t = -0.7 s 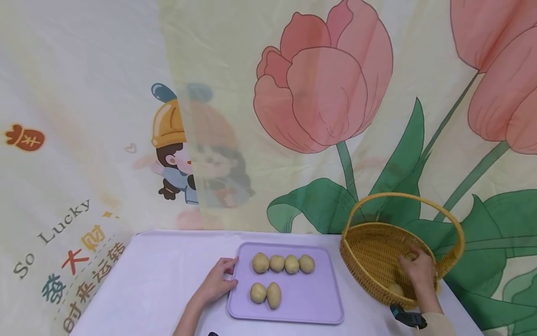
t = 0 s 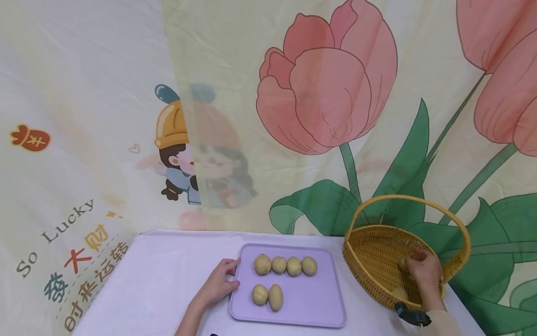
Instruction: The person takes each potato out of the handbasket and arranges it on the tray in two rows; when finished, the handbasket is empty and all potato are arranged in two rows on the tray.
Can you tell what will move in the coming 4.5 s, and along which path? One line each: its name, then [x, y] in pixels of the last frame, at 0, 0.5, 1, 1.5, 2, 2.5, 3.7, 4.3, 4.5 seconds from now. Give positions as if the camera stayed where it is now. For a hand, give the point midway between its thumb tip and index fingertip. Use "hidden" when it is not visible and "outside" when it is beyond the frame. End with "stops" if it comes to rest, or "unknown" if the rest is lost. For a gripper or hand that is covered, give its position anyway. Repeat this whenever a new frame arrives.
round yellow potato: [406, 264] [400, 264] [397, 265] [388, 265] [380, 261] [355, 259] [303, 288] [299, 291] [298, 291]
right hand: [413, 255] [405, 257] [401, 258] [393, 259] [384, 256] [357, 254] [301, 287] [297, 289] [296, 288]

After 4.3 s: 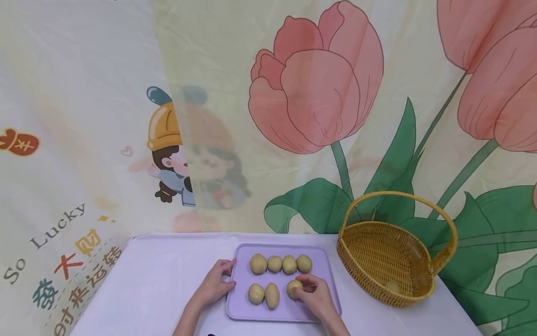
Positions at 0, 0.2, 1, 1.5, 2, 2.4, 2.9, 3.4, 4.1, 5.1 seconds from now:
right hand: [293, 287] [292, 287] [289, 290] [290, 290] [290, 291] [295, 287] [316, 269] [357, 249] [394, 259] [389, 272]

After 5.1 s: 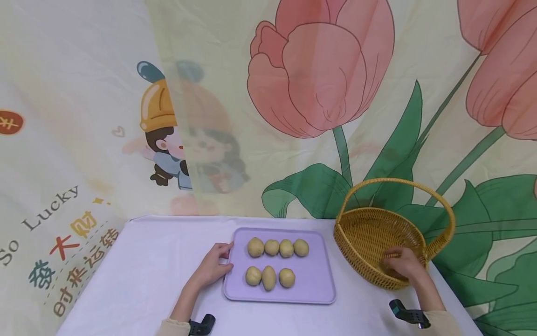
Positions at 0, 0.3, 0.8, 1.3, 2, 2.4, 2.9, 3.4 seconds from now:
small yellow potato: [387, 264] [384, 263] [381, 262] [376, 256] [372, 247] [363, 246] [337, 253] [314, 270]
right hand: [384, 259] [379, 261] [376, 260] [375, 250] [371, 240] [362, 238] [335, 248] [312, 264]

